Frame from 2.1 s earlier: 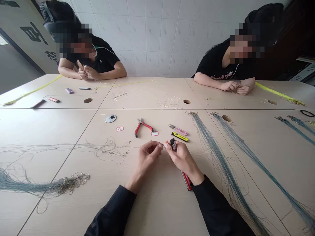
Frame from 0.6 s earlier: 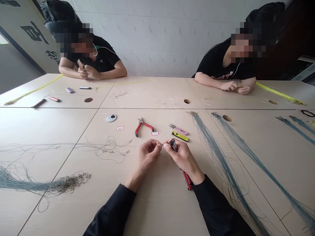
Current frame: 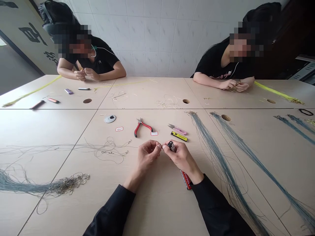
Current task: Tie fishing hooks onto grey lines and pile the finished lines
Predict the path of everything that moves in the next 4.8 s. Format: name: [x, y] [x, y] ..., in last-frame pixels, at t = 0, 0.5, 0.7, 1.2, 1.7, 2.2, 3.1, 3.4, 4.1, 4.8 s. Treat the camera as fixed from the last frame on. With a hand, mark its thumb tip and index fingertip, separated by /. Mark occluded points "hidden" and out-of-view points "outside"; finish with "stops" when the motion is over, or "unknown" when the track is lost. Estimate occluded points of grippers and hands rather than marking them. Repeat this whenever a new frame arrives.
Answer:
black and white lighter: [171, 146] [172, 145] [172, 145] [172, 145] [172, 137] [168, 147] [167, 148] [168, 148] [168, 148] [171, 144]
right hand: [163, 146]/[165, 153] [164, 145]/[167, 152] [164, 146]/[170, 153] [164, 146]/[173, 152] [172, 136]/[167, 138] [167, 139]/[172, 155] [167, 141]/[172, 155] [168, 141]/[171, 155] [168, 141]/[172, 155] [162, 144]/[164, 148]

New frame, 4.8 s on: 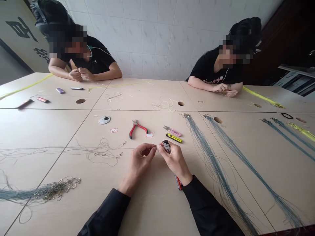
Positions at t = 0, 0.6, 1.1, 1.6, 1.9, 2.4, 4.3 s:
black and white lighter: [166, 146] [208, 133] [283, 113] outside [215, 112] [209, 112] [99, 152]
grey fishing line with hook: [157, 146] [193, 130] [252, 119] outside [209, 115] [204, 116] hidden
left hand: [157, 148]/[157, 149] [156, 149]/[159, 147] [153, 145]/[153, 146] [151, 145]/[152, 143] [151, 145]/[151, 143] [151, 148]/[155, 145] unknown
right hand: [158, 146]/[159, 150] [199, 129]/[197, 135] unknown

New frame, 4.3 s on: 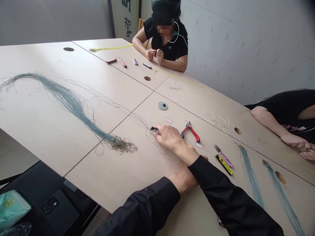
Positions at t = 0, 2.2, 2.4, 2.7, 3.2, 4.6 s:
black and white lighter: [155, 130] [159, 142] [159, 144] [162, 144] [185, 130] outside
grey fishing line with hook: hidden [156, 136] [156, 139] [158, 143] [174, 134] outside
right hand: [155, 134]/[157, 134] [164, 146]/[165, 148] [161, 147]/[166, 150] [162, 149]/[171, 151] [175, 135]/[186, 137] outside

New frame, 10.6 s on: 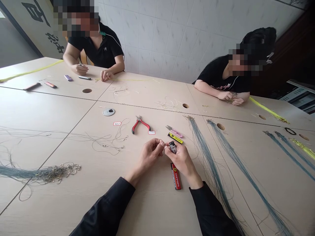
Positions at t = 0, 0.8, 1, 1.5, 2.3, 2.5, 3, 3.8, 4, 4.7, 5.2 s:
right hand: [164, 147]/[164, 151] [171, 140]/[174, 154] [171, 140]/[175, 154] [171, 141]/[173, 155] [173, 139]/[173, 153] [177, 138]/[175, 153] [173, 140]/[173, 154] [172, 141]/[173, 155] [173, 139]/[171, 152] [171, 141]/[173, 156] [171, 140]/[168, 149]

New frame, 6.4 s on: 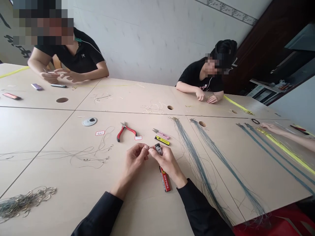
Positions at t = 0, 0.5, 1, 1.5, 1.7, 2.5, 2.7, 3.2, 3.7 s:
black and white lighter: [158, 149] [262, 141] hidden outside outside outside outside outside [289, 131]
grey fishing line with hook: [148, 148] [232, 144] outside [290, 70] [296, 73] outside [296, 89] [292, 87] [262, 128]
left hand: [149, 145]/[148, 150] [136, 140]/[135, 145] [147, 143]/[145, 153] [145, 143]/[145, 147] [145, 143]/[145, 148] [147, 143]/[144, 152] stops
right hand: [150, 149]/[150, 155] [242, 141]/[232, 148] outside [289, 68]/[283, 72] [293, 74]/[287, 77] outside/[314, 114] [305, 86]/[297, 91] [300, 86]/[293, 89] [275, 126]/[275, 128]

